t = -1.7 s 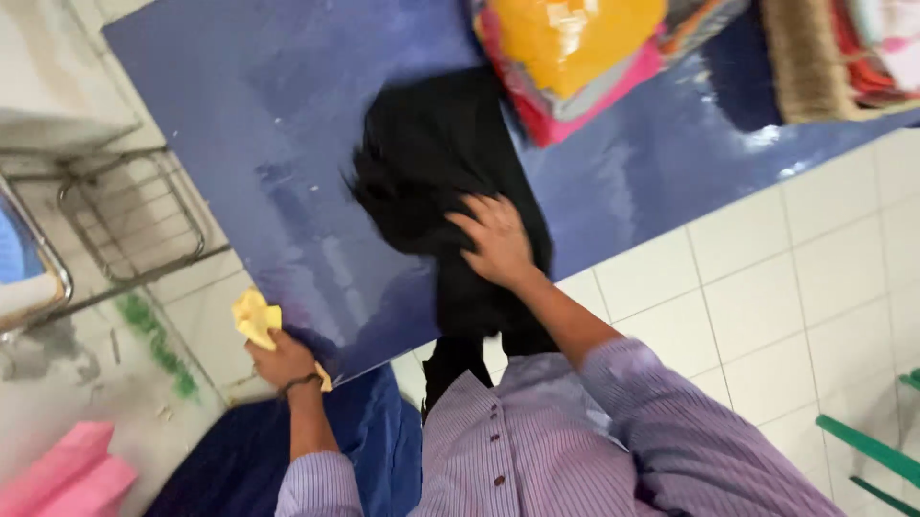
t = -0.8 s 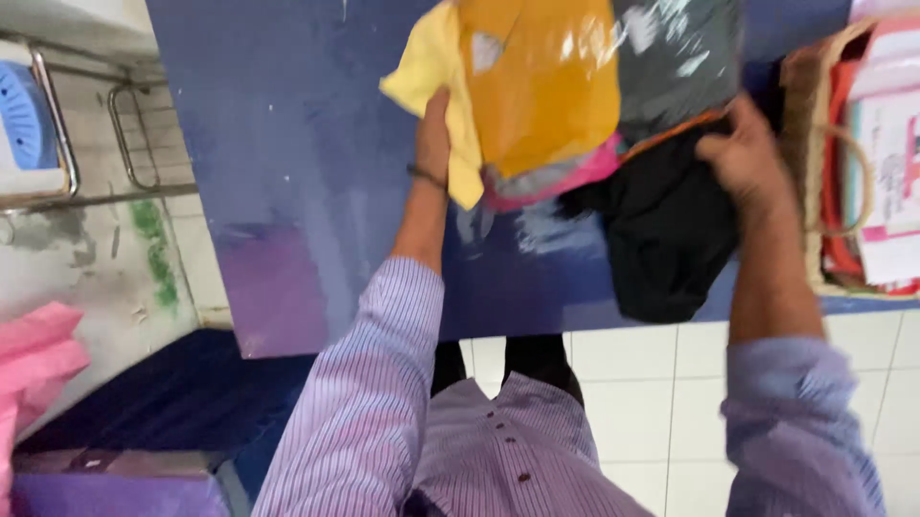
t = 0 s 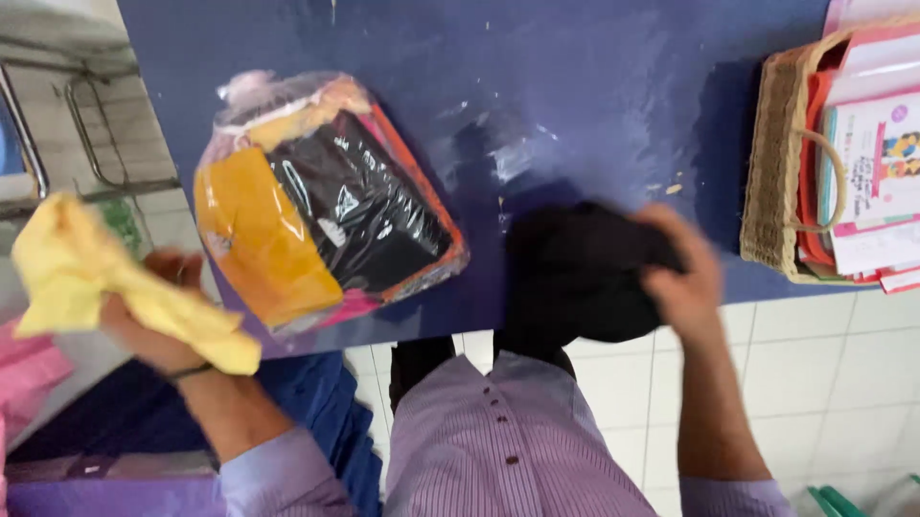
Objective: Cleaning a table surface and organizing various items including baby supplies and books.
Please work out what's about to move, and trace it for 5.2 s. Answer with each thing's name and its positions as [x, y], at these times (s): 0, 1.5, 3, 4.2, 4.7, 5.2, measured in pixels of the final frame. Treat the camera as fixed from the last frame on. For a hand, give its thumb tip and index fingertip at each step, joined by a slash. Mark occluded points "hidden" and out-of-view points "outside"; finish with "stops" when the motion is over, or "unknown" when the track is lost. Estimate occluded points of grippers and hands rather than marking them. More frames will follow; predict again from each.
black cloth: [592, 273] hidden hidden [488, 256] [680, 219] [703, 284]
yellow cloth: [108, 280] [216, 219] [229, 225] [232, 180] [252, 241] [801, 185]
plastic bag of folded clothes: [328, 208] [328, 196] [337, 207] [332, 194] [370, 217] [370, 217]
wicker basket of books and folders: [841, 158] [841, 158] [841, 158] [841, 158] [841, 158] [859, 229]
left hand: [120, 292]/[149, 255] [231, 229]/[214, 211] [249, 227]/[232, 209] [242, 191]/[234, 182] [315, 213]/[317, 193] [800, 175]/[824, 186]

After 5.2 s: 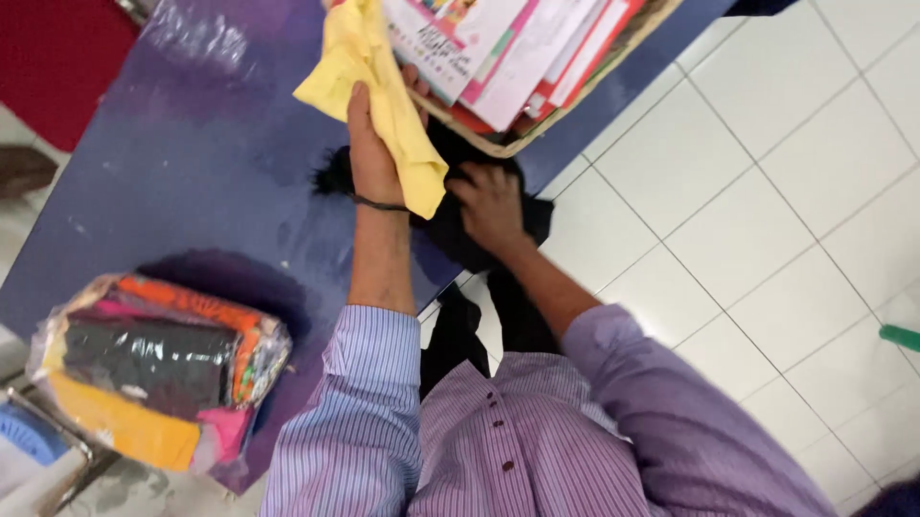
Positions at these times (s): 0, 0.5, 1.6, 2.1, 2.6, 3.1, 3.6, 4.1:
black cloth: [467, 201] [461, 227] [640, 12] [616, 3] outside outside outside [582, 39]
yellow cloth: [371, 93] [335, 100] [242, 264] [241, 289] [238, 299] [214, 311] [216, 295] [229, 267]
wicker basket of books and folders: [510, 60] [496, 44] [379, 182] [371, 213] [369, 232] [343, 230] [336, 212] [369, 164]
left hand: [353, 91]/[397, 75] [318, 92]/[357, 85] [240, 257]/[238, 249] [236, 286]/[232, 285] [238, 292]/[235, 294] [210, 300]/[220, 311] [213, 282]/[210, 290] [230, 262]/[223, 241]
right hand: [465, 207]/[449, 187] [495, 251]/[486, 229] [589, 61]/outside unknown

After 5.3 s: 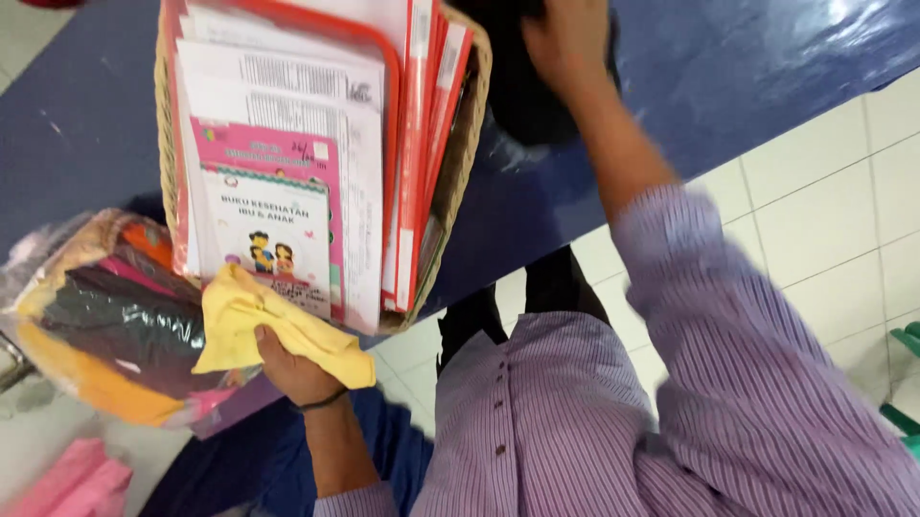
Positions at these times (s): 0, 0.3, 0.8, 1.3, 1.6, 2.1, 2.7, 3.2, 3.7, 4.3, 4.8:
black cloth: [494, 186] [504, 234] [729, 69] [529, 109] [524, 110] [488, 122] [551, 44] [539, 118] [392, 343] stops
yellow cloth: [273, 327] [269, 308] [255, 303] [248, 316] [239, 298] [340, 333] [303, 205] [410, 346] [412, 349] [409, 317] [415, 316]
wicker basket of books and folders: [319, 161] [302, 129] [280, 144] [282, 155] [273, 160] [326, 217] [408, 63] [381, 16] stops
pink folder with yellow-striped form: [193, 41] [193, 41] [193, 41] [193, 41] [193, 41] [193, 41] [193, 41] [193, 41] [193, 41] [292, 265] [293, 271]
left hand: [261, 330]/[277, 298] [259, 312]/[268, 275] [246, 304]/[259, 275] [239, 310]/[248, 284] [268, 281]/[253, 285] [332, 339]/[327, 323] [277, 213]/[265, 202] [408, 346]/[400, 340] [414, 347]/[408, 339] [419, 317]/[404, 321] [423, 315]/[410, 317]

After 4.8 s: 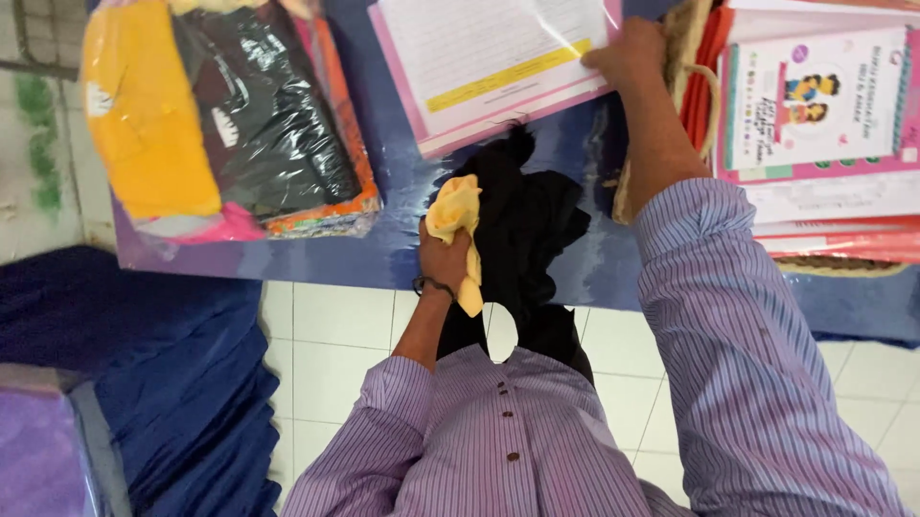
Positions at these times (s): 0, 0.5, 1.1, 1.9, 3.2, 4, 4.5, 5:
black cloth: [525, 223] [525, 223] [525, 223] [554, 276] [855, 298] outside stops
yellow cloth: [454, 218] [436, 222] [379, 203] [466, 258] [852, 225] [839, 235] [878, 216] [878, 216]
pink folder with yellow-striped form: [496, 65] [668, 64] [816, 127] [809, 130] stops
left hand: [464, 228]/[446, 212] [446, 224]/[433, 199] [398, 211]/[391, 202] [489, 271]/[494, 238] [827, 238]/[832, 212] [850, 276]/[830, 266] [888, 260]/outside [861, 218]/[861, 201]
right hand: [587, 58]/[613, 37] [773, 89]/[811, 27] [871, 169]/[899, 137] [777, 311]/[789, 297] outside outside outside outside

